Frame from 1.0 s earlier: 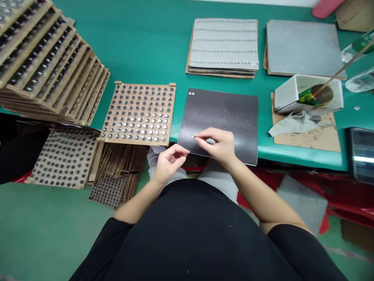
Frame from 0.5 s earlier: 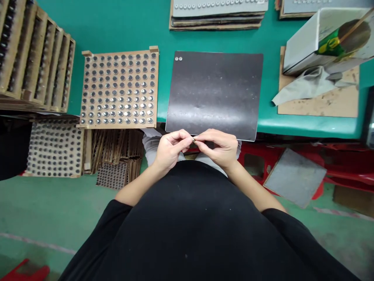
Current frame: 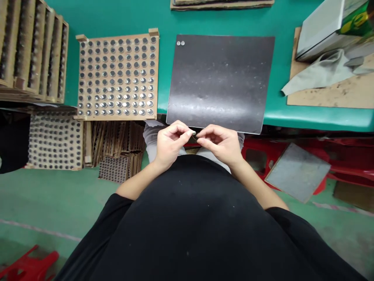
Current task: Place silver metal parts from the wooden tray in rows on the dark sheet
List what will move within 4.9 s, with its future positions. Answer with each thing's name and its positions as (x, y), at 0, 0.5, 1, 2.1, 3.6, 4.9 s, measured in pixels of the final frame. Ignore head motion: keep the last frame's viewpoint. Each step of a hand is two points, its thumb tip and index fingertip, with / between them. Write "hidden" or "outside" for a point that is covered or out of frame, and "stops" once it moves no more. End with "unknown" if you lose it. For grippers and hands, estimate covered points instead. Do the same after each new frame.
small round silver metal part: (194, 133) (193, 136) (192, 137) (191, 140) (73, 93) hidden
left hand: (195, 132)/(192, 138) (194, 135)/(191, 141) (193, 135)/(190, 142) (195, 138)/(189, 144) (75, 94)/(79, 101) (310, 238)/(267, 212)
right hand: (197, 139)/(197, 140) (202, 123)/(203, 136) (193, 137)/(196, 141) (197, 129)/(200, 143) (168, 150)/(167, 160) (131, 169)/(140, 180)

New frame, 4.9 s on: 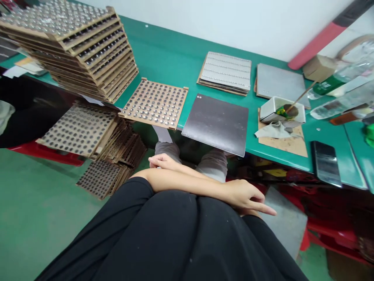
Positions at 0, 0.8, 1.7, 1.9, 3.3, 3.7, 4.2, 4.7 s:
black smartphone: (326, 163) (326, 163) (326, 163) (326, 163) (270, 145) (275, 143) stops
left hand: (283, 225)/(253, 213) (268, 176)/(251, 182) unknown
right hand: (146, 159)/(152, 169) (153, 139)/(158, 151) (213, 150)/(203, 161) (240, 145)/(230, 159) (291, 142)/(289, 145) (300, 147)/(283, 146) (302, 141)/(288, 139) (302, 135)/(286, 135)

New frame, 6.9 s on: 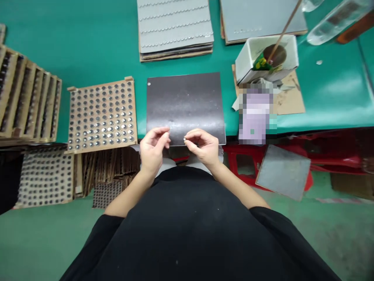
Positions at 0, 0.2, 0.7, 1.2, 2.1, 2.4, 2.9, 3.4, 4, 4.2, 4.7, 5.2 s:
small round silver metal part: (185, 140) (179, 143) (178, 146) (176, 150) (177, 154) (177, 155) (178, 156) (181, 156) (157, 161) (101, 144) (89, 129) hidden
left hand: (170, 133)/(170, 132) (182, 142)/(179, 147) (181, 146)/(177, 152) (179, 148)/(176, 154) (181, 152)/(176, 158) (182, 153)/(176, 158) (182, 155)/(175, 161) (183, 156)/(176, 160) (160, 157)/(157, 161) (108, 143)/(107, 147) (88, 128)/(88, 132) (123, 145)/(126, 152)
right hand: (184, 142)/(184, 142) (181, 145)/(179, 145) (179, 148)/(177, 149) (178, 152)/(184, 157) (176, 156)/(183, 159) (184, 147)/(181, 151) (184, 147)/(182, 152) (272, 106)/(260, 98) (234, 115)/(221, 118) (229, 118)/(218, 117) (216, 118)/(211, 132) (149, 90)/(148, 88)

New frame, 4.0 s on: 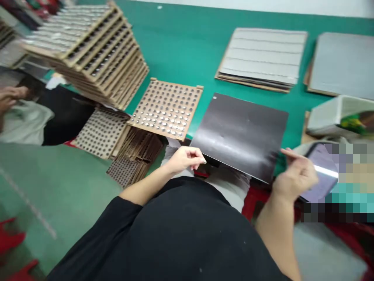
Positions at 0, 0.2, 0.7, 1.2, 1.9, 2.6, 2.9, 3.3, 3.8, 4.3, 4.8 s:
small round silver metal part: (205, 162) (163, 126) (152, 111) hidden hidden hidden hidden hidden hidden hidden hidden
left hand: (207, 161)/(199, 163) (166, 128)/(162, 130) (150, 109)/(149, 112) (179, 135)/(177, 142) (213, 154)/(208, 158) stops
right hand: (303, 158)/(279, 154) (293, 158)/(274, 151) (282, 152)/(264, 162) (213, 100)/(212, 98) outside outside outside/(371, 164) outside/(363, 160) outside/(363, 163) outside outside

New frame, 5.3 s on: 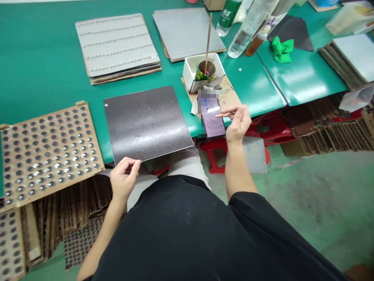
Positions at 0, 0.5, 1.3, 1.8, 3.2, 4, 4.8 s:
small round silver metal part: (106, 105) (106, 105) (106, 105) (107, 108) (206, 132) (151, 162) (147, 164)
left hand: (139, 162)/(140, 167) (140, 161)/(141, 167) (140, 161)/(141, 167) (134, 176)/(138, 180) (136, 153)/(140, 156) (139, 158)/(141, 159) (149, 163)/(148, 169)
right hand: (242, 108)/(227, 113) (242, 117)/(227, 121) (207, 111)/(195, 119) (109, 108)/(109, 107) (209, 133)/(207, 134) (154, 161)/(152, 165) (153, 163)/(150, 162)

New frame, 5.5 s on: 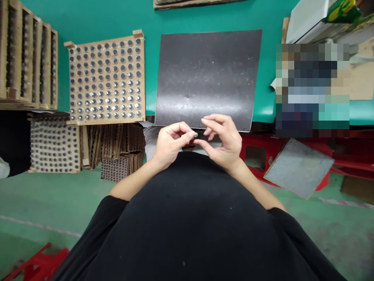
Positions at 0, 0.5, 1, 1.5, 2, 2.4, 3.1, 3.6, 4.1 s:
small round silver metal part: (196, 135) (197, 135) (199, 138) (195, 135) (185, 116) (186, 116) (187, 121) (112, 87) hidden
left hand: (200, 134)/(192, 140) (201, 134)/(193, 139) (204, 137)/(193, 143) (198, 135)/(190, 139) (187, 116)/(179, 119) (187, 117)/(182, 119) (189, 122)/(180, 127) (113, 88)/(112, 94) (153, 96)/(149, 92)
right hand: (197, 137)/(196, 126) (199, 136)/(199, 140) (200, 134)/(201, 139) (211, 126)/(206, 141) (211, 113)/(210, 126) (333, 137)/(306, 130) (224, 116)/(219, 111) (211, 118)/(210, 110) (207, 116)/(209, 108)

